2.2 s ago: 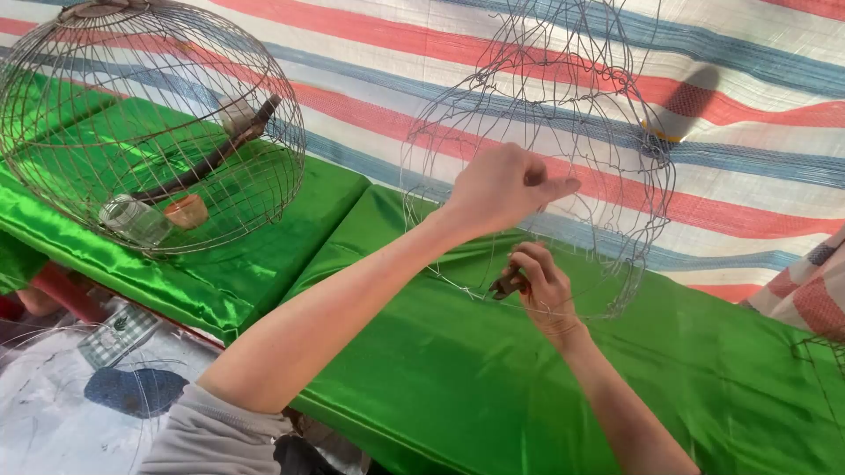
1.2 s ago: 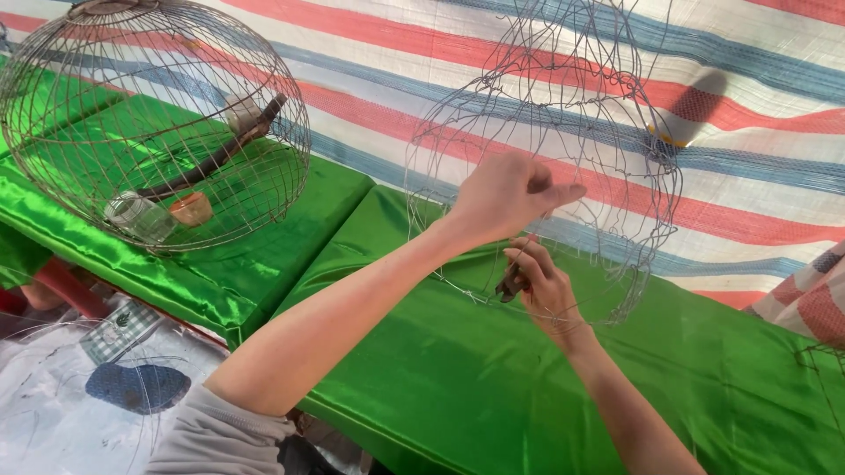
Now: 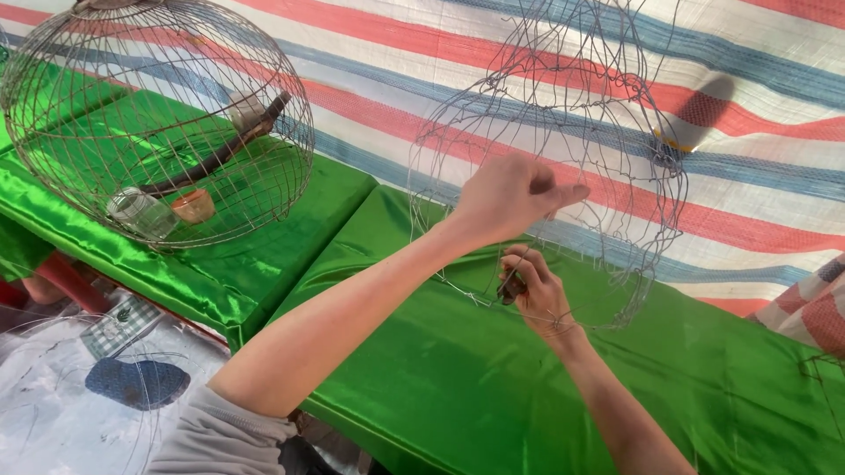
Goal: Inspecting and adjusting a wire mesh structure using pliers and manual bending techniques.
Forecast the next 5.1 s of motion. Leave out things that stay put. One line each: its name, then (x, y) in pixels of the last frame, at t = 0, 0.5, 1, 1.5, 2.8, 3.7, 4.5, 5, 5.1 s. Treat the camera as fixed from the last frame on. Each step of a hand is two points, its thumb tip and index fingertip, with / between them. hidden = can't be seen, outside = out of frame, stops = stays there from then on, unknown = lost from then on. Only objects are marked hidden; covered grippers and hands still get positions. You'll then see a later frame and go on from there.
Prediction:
red-handled pliers: (512, 286) (513, 287) (515, 299) (525, 311) (548, 391) (550, 436) (532, 437) stops
silver wire mesh cage frame: (552, 162) (552, 163) (551, 162) (557, 168) (568, 181) (557, 211) (547, 220) (548, 215) (550, 214)
left hand: (585, 185)/(547, 219) (587, 181)/(548, 216) (583, 186)/(548, 218) (591, 194)/(554, 226) (602, 218)/(548, 245) (603, 287)/(557, 297) (573, 301)/(534, 302) (552, 309)/(543, 284) (527, 348)/(519, 330)
right hand: (497, 271)/(500, 260) (493, 275)/(501, 267) (506, 294)/(513, 293) (507, 312)/(506, 307) (529, 393)/(542, 412) (528, 410)/(528, 453) (518, 413)/(513, 449) (514, 409)/(514, 443) (515, 406)/(516, 440)

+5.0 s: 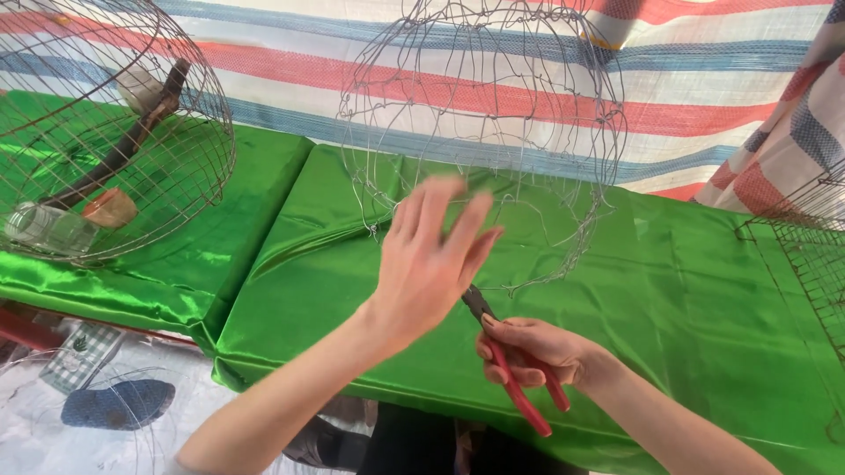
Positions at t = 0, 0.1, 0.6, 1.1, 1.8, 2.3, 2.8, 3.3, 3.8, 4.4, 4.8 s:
red-handled pliers: (507, 347) (509, 345) (508, 338) (507, 298) (515, 277) (511, 280) (511, 276) (499, 256) (502, 255) (513, 260) (533, 296)
silver wire mesh cage frame: (485, 133) (486, 131) (482, 126) (479, 107) (477, 95) (479, 97) (481, 102) (473, 104) (476, 103) (482, 102) (474, 93)
left hand: (499, 222)/(486, 200) (484, 267)/(473, 252) (469, 257)/(466, 255) (466, 233)/(467, 234) (471, 226)/(477, 227) (472, 227)/(479, 227) (474, 228)/(483, 232) (473, 235)/(485, 234) (479, 242)/(492, 241) (481, 237)/(493, 234) (481, 233)/(488, 224)
right hand: (488, 329)/(492, 358) (488, 326)/(494, 355) (487, 317)/(496, 347) (494, 306)/(507, 326) (511, 289)/(536, 294) (502, 289)/(524, 300) (499, 281)/(524, 319) (519, 290)/(541, 305) (526, 282)/(537, 301) (531, 286)/(534, 310) (531, 310)/(540, 321)

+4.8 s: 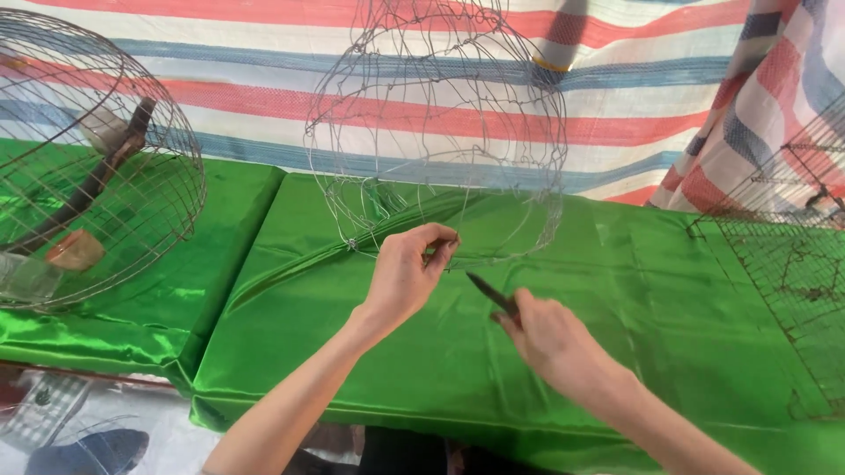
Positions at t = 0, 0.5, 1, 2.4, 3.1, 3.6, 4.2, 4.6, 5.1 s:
red-handled pliers: (506, 305) (471, 258) (459, 248) (487, 333) (521, 349) (595, 291) (609, 313) stops
silver wire mesh cage frame: (437, 119) (440, 116) (442, 120) (436, 128) (438, 132) (438, 135) (439, 141) (433, 141) (430, 139)
left hand: (452, 248)/(459, 239) (448, 240)/(457, 233) (447, 238)/(456, 231) (452, 252)/(457, 251) (446, 272)/(453, 268) (436, 273)/(448, 267) (433, 280)/(443, 273) (432, 280)/(437, 273) (415, 269)/(416, 277)
right hand: (505, 319)/(515, 328) (465, 269)/(461, 254) (439, 262)/(444, 253) (465, 318)/(485, 347) (496, 357)/(503, 375) (585, 306)/(606, 300) (559, 285)/(554, 278) (453, 217)/(448, 171) (472, 187)/(469, 164)

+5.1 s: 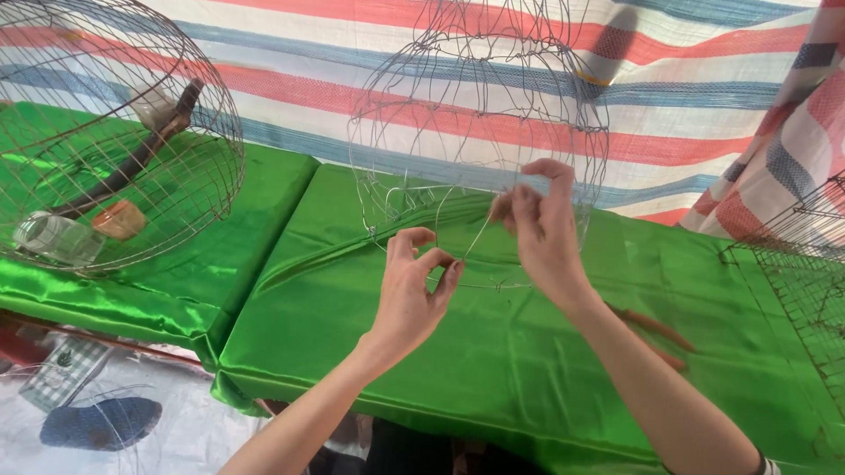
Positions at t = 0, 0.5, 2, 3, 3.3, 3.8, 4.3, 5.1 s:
silver wire mesh cage frame: (481, 141) (486, 141) (490, 145) (498, 147) (496, 149) (500, 145) (498, 146) (505, 154)
left hand: (452, 268)/(452, 276) (458, 281)/(454, 287) (515, 64)/(527, 90) (496, 203)/(522, 167) (497, 203)/(515, 178) (497, 199)/(506, 184) (477, 215)/(496, 207) (466, 248)/(496, 222)
right hand: (519, 192)/(518, 168) (506, 181)/(481, 183) (493, 205)/(472, 216) (489, 207)/(464, 214) (486, 212)/(462, 229) (480, 215)/(460, 219) (474, 222)/(456, 236) (469, 230)/(446, 243)

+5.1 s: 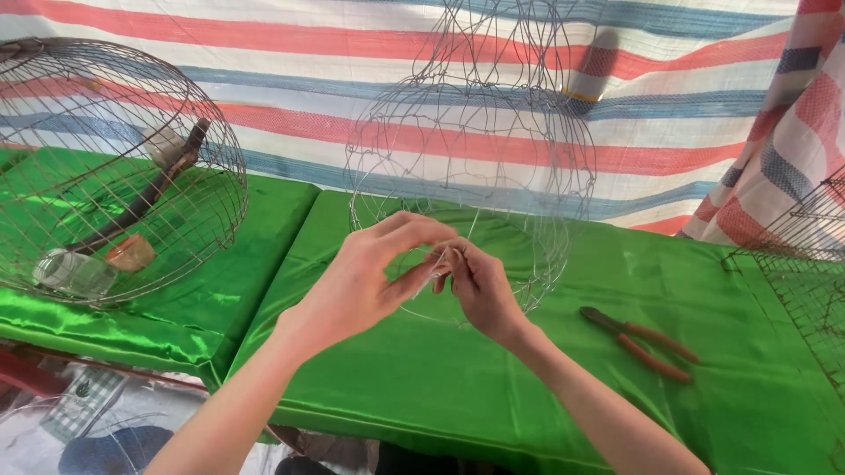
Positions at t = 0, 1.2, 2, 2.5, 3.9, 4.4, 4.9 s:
left hand: (435, 268)/(460, 242) (423, 275)/(435, 283) (415, 306)/(436, 296) (423, 291)/(441, 281) (425, 294)/(425, 290) (422, 308)/(422, 302) (434, 332)/(424, 296)
right hand: (449, 249)/(428, 263) (428, 312)/(420, 278) (425, 316)/(409, 304) (428, 309)/(417, 281) (425, 332)/(431, 262) (437, 318)/(430, 279) (437, 317)/(425, 292)

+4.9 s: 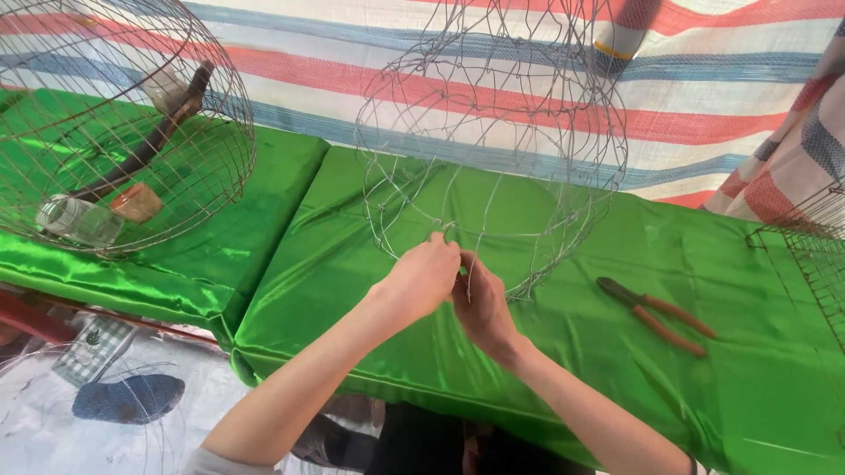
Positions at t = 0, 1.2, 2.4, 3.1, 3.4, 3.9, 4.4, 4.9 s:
silver wire mesh cage frame: (492, 140) (495, 135) (495, 137) (497, 117) (495, 116) (494, 117) (497, 116) (496, 125)
left hand: (450, 297)/(441, 260) (468, 218)/(478, 223) (444, 233)/(429, 196) (461, 243)/(468, 239) (456, 248)/(468, 247) (452, 251)/(473, 264) (468, 261)/(485, 264) (461, 239)/(485, 255)
right hand: (454, 282)/(444, 256) (448, 279)/(442, 263) (453, 274)/(440, 274) (486, 168)/(469, 183) (479, 162)/(470, 182) (465, 156)/(463, 180) (476, 163)/(472, 189) (482, 197)/(470, 196)

